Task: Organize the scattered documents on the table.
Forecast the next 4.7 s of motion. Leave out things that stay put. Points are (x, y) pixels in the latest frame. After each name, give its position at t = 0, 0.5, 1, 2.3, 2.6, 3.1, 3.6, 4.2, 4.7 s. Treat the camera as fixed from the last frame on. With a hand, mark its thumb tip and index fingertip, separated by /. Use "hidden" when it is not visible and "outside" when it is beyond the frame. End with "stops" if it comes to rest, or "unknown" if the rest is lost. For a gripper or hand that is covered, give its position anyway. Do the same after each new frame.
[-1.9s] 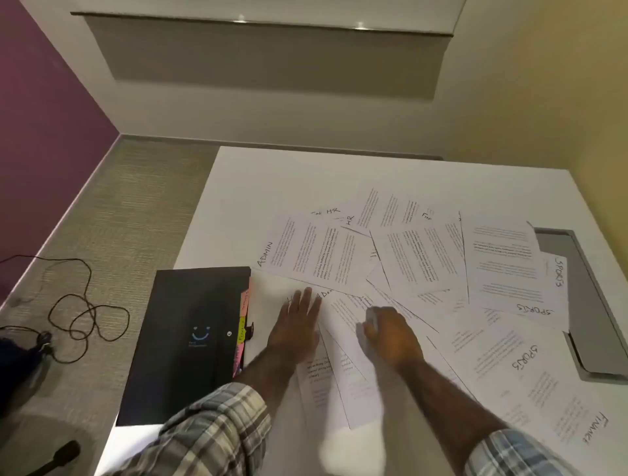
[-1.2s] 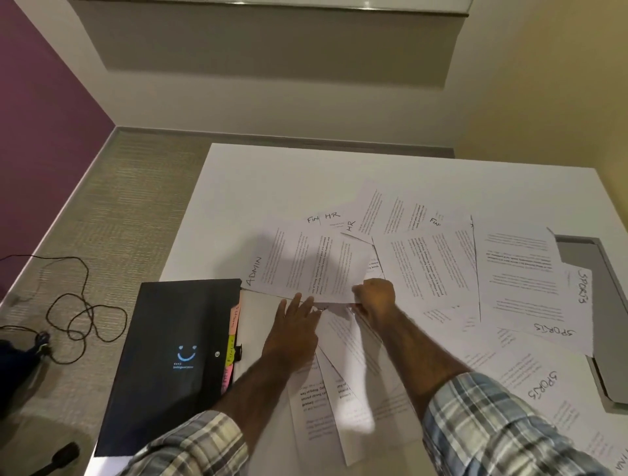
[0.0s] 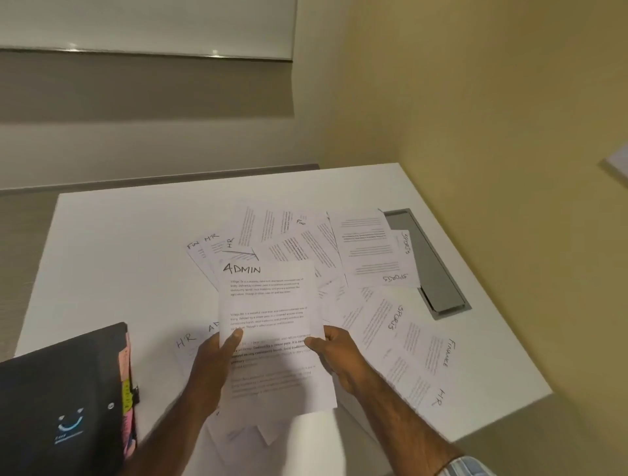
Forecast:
ADMIN paper sheet: (273, 342) (329, 342) (344, 354) (342, 346) (375, 325) hidden hidden hidden hidden
ADMIN paper sheet: (270, 430) (270, 430) (266, 423) (236, 373) (316, 350) (353, 316) (364, 330) (349, 332) (374, 323)
left hand: (241, 330)/(249, 331) (250, 370)/(245, 372) (248, 398)/(217, 402) (178, 402)/(193, 388) (269, 375)/(278, 372) (318, 337)/(316, 322) (329, 334)/(323, 332) (337, 347)/(329, 343) (341, 345)/(345, 344)
right hand: (308, 343)/(310, 346) (355, 341)/(353, 337) (375, 351)/(370, 345) (371, 339)/(362, 334) (364, 332)/(352, 329) (373, 314)/(362, 301) (390, 332)/(381, 312) (394, 338)/(382, 334) (394, 333)/(389, 328)

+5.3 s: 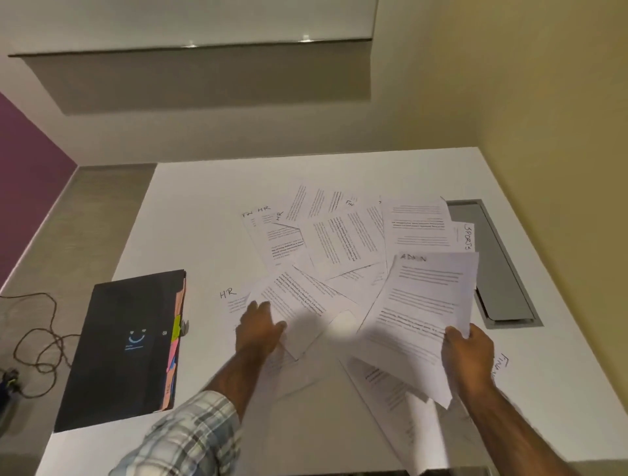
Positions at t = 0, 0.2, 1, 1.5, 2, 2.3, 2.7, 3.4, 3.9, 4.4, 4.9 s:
ADMIN paper sheet: (420, 319) (422, 319) (383, 288) (404, 287) (450, 304) (440, 297) (421, 288) (404, 286) (416, 245) hidden hidden
ADMIN paper sheet: (343, 238) (343, 238) (343, 238) (343, 238) (346, 234) (324, 243) (290, 275) (346, 271) (343, 269) (350, 281) (352, 301)
SPORTS paper sheet: (297, 306) (301, 305) (266, 321) (249, 303) stops
left hand: (285, 323)/(268, 311) (286, 303)/(263, 290) (220, 334)/(214, 335) (318, 256)/(306, 252) (315, 251)/(302, 242) (297, 268)/(292, 277) (247, 308)/(250, 319) (325, 315)/(327, 306) (249, 266)/(262, 284) (317, 296)/(314, 282) (323, 313)/(330, 301)
right hand: (452, 334)/(448, 328) (451, 334)/(450, 327) (406, 299)/(410, 293) (432, 297)/(433, 293) (479, 320)/(479, 316) (470, 311)/(473, 307) (449, 302)/(450, 295) (404, 294)/(403, 282) (393, 274)/(386, 259) (386, 277)/(380, 262) (381, 303)/(368, 299)

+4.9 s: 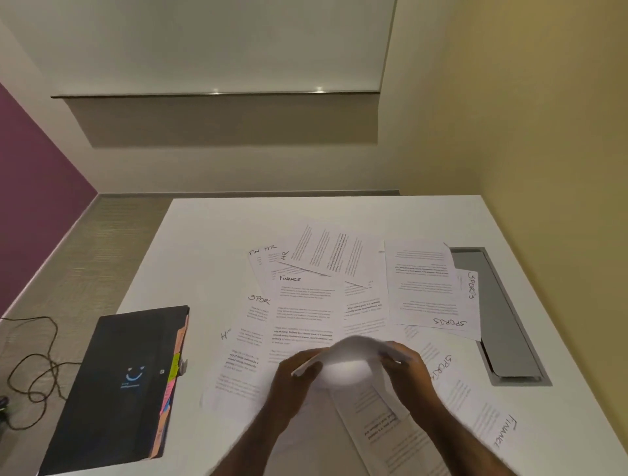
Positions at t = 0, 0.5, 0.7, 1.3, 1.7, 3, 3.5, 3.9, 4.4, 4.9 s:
ADMIN paper sheet: (351, 351) (318, 337) (321, 331) (301, 326) (313, 323) (253, 319) (274, 338) (306, 334) (324, 343) (331, 344)
ADMIN paper sheet: hidden hidden hidden (373, 315) (378, 311) (409, 350) (408, 350) (413, 353) (412, 351) (436, 335)
SPORTS paper sheet: (424, 283) (424, 283) (424, 283) (460, 284) (471, 289) stops
left hand: (321, 364)/(328, 352) (302, 341)/(306, 340) (296, 332)/(301, 329) (274, 335)/(269, 318) (286, 332)/(286, 317) (231, 336)/(227, 313) (253, 348)/(252, 327) (279, 338)/(279, 323) (291, 346)/(289, 333) (295, 345)/(294, 334)
right hand: (380, 355)/(367, 350) (361, 324)/(352, 328) (376, 307)/(367, 313) (427, 314)/(454, 300) (384, 323)/(404, 303) (327, 341)/(348, 333) (437, 360)/(467, 355) (448, 352)/(468, 353) (463, 347)/(465, 350) (488, 335)/(482, 345)

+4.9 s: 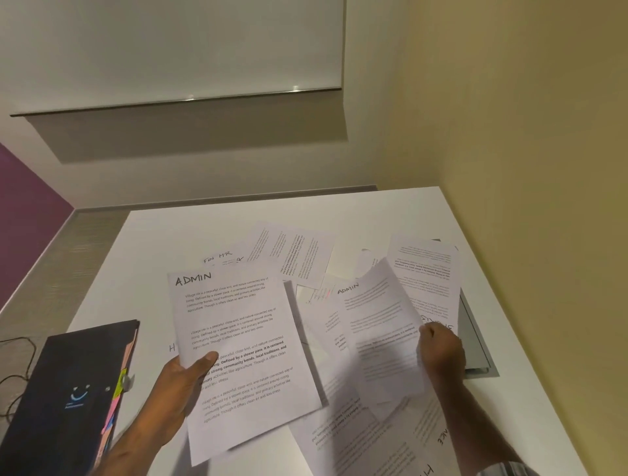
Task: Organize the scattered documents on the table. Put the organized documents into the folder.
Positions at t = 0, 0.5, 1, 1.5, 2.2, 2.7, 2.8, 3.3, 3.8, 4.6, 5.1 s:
ADMIN paper sheet: (243, 353) (254, 353) (248, 355) (188, 371) (134, 341) hidden hidden hidden hidden hidden hidden
ADMIN paper sheet: (381, 334) (399, 334) (419, 310) (285, 358) (203, 421) (211, 386) (211, 376) (234, 386) (246, 379) (168, 390) (165, 383)
black expanding folder with smiley: (69, 400) (69, 400) (69, 400) (69, 400) (69, 400) (69, 400) (69, 400) (69, 400) (69, 400) (69, 400) (91, 398)
left hand: (215, 356)/(219, 344) (226, 355)/(231, 343) (221, 355)/(224, 343) (184, 353)/(214, 347) (117, 389)/(123, 370) (161, 392)/(172, 362) (166, 387)/(169, 361) (203, 395)/(201, 372) (207, 388)/(203, 376) (100, 388)/(117, 388) (73, 428)/(49, 407)
right hand: (429, 330)/(424, 341) (442, 344)/(438, 353) (474, 317)/(466, 316) (343, 359)/(335, 363) (259, 409)/(266, 383) (254, 385)/(252, 355) (263, 385)/(255, 359) (287, 399)/(276, 385) (290, 383)/(288, 378) (210, 381)/(205, 374) (189, 390)/(190, 385)

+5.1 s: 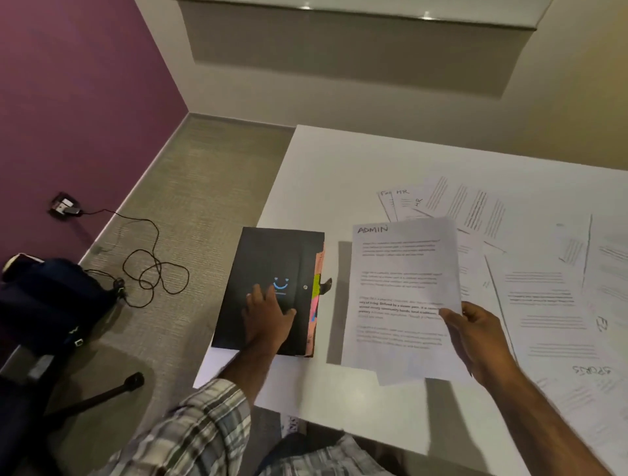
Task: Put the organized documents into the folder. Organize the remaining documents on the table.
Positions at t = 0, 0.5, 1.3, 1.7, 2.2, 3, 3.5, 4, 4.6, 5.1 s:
ADMIN paper sheet: (404, 299) (393, 315) (402, 318) (392, 317) (391, 321) (353, 261) (311, 274) (302, 264) hidden hidden
left hand: (296, 311)/(270, 288) (318, 309)/(286, 280) (313, 296)/(306, 280) (314, 298)/(304, 269) (310, 291)/(306, 272) (294, 271)/(294, 264) (290, 267)/(288, 261) (297, 267)/(294, 258) (314, 278)/(310, 273) (337, 298)/(328, 280)
right hand: (442, 312)/(438, 308) (428, 334)/(424, 331) (438, 339)/(434, 335) (430, 338)/(425, 334) (431, 340)/(425, 336) (388, 280)/(382, 278) (336, 282)/(331, 289) (302, 282)/(300, 288) (333, 295)/(333, 303) (376, 340)/(379, 351)

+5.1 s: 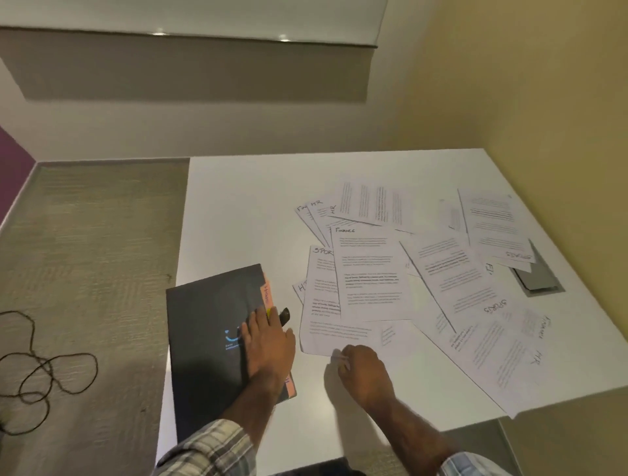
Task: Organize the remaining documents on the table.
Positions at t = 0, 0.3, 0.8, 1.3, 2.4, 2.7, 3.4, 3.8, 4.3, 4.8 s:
SPORTS paper sheet: (453, 277) (453, 277) (453, 277) (453, 277) (469, 268) (497, 281) (495, 297) (465, 276) (451, 269) (449, 266)
left hand: (289, 329)/(274, 313) (326, 324)/(309, 293) (423, 297)/(400, 269) (468, 350)/(454, 310) (517, 311)/(485, 295) (525, 266)/(514, 223) (500, 270)/(499, 271) (463, 264)/(464, 268) (350, 312)/(324, 304) (341, 309)/(302, 292)
right hand: (339, 355)/(343, 363) (363, 337)/(374, 323) (478, 315)/(469, 289) (522, 317)/(515, 307) (536, 282)/(527, 284) (555, 256)/(559, 263) (579, 262)/(562, 260) (525, 282)/(514, 274) (496, 273)/(493, 265) (489, 272)/(484, 266)

